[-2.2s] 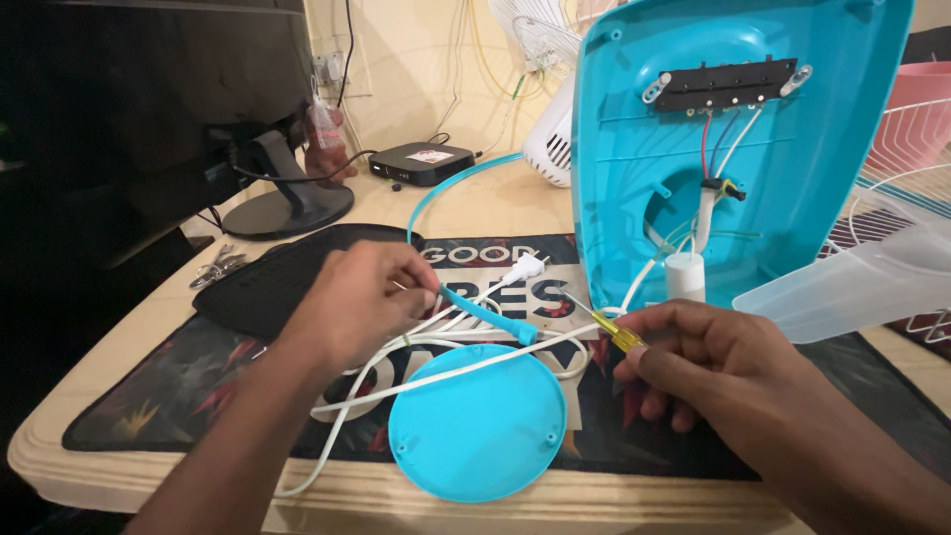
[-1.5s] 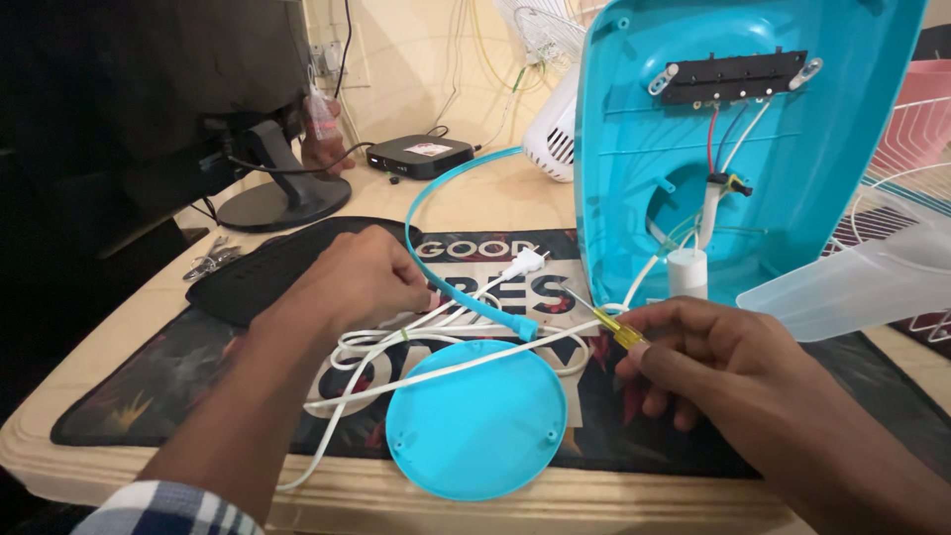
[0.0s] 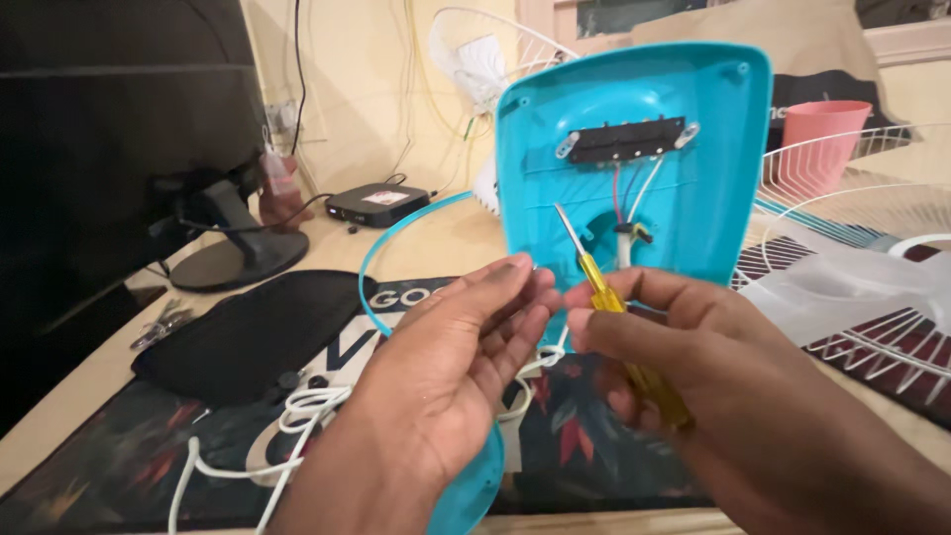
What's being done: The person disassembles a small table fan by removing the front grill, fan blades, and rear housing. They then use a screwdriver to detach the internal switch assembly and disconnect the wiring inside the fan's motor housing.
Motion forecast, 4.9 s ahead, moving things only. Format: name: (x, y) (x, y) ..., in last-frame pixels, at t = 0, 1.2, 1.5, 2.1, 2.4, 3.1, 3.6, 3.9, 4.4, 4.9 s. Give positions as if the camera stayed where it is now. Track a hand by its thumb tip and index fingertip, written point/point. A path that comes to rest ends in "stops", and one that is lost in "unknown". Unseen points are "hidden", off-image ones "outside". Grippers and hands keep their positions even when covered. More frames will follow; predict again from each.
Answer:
yellow-handled screwdriver: (618, 315) (693, 267) (722, 234) (677, 136) (635, 136) (619, 141) (613, 147) (605, 146) (614, 144) (604, 148)
small metal screw: (532, 266) (641, 268) (661, 239) (629, 149) (591, 153) (580, 157) hidden hidden hidden hidden
left hand: (508, 265)/(518, 274) (627, 276)/(640, 275) (578, 265)/(583, 255) (579, 180)/(540, 134) (572, 154)/(560, 139) (569, 159)/(556, 148) (571, 163)/(555, 149) (572, 165)/(554, 147) (578, 162)/(554, 148) (581, 164)/(554, 158)
right hand: (587, 327)/(579, 318) (668, 274)/(657, 290) (689, 244)/(677, 237) (640, 159)/(646, 155) (597, 163)/(603, 154) (579, 163)/(586, 158) (582, 152)/(604, 152) (571, 150)/(606, 150) (575, 147)/(621, 171) (583, 162)/(609, 151)

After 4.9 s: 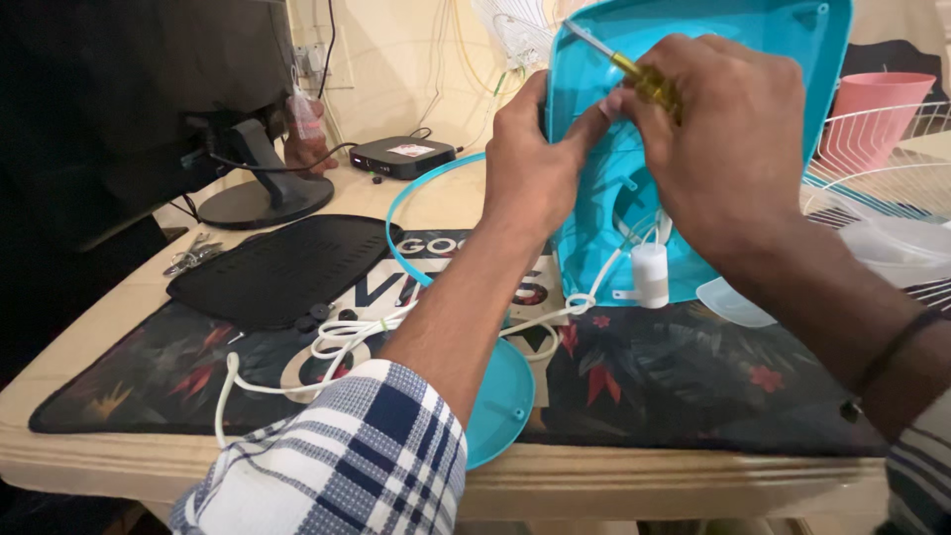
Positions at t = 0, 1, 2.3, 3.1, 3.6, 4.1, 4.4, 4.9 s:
yellow-handled screwdriver: (646, 80) (631, 80) (655, 96) (619, 113) (634, 126) (621, 120) (612, 123) (628, 127)
left hand: (619, 101)/(589, 97) (597, 135)/(577, 89) (582, 138)/(568, 82) (587, 141)/(568, 82) (585, 140)/(571, 81) (581, 143)/(569, 88) (579, 145)/(568, 82) (573, 138)/(564, 85)
right hand: (623, 95)/(652, 83) (618, 89)/(645, 79) (610, 105)/(679, 91) (611, 90)/(642, 79) (628, 114)/(642, 92) (614, 95)/(636, 82) (607, 98)/(632, 75) (619, 100)/(626, 85)

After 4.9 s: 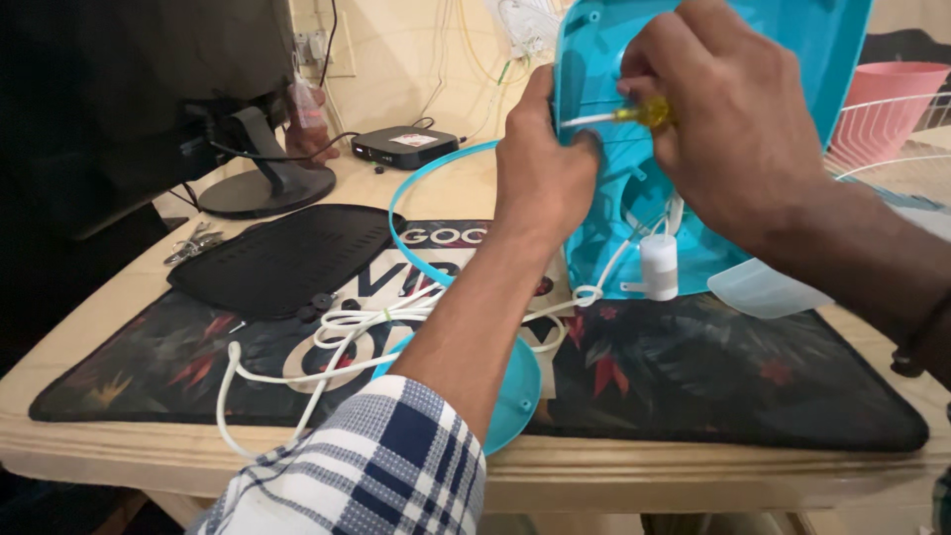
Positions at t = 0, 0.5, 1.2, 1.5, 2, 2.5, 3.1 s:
yellow-handled screwdriver: (646, 113) (640, 109) (647, 113) (640, 116) (799, 128) (790, 118) (742, 130)
left hand: (586, 126)/(577, 71) (591, 137)/(577, 74) (584, 139)/(569, 74) (587, 139)/(571, 76) (591, 127)/(574, 73) (594, 3)/(598, 51) (580, 3)/(582, 77)
right hand: (637, 85)/(645, 69) (635, 74)/(656, 65) (643, 87)/(655, 82) (627, 80)/(651, 86) (732, 164)/(740, 155) (788, 139)/(813, 113) (749, 134)/(728, 131)

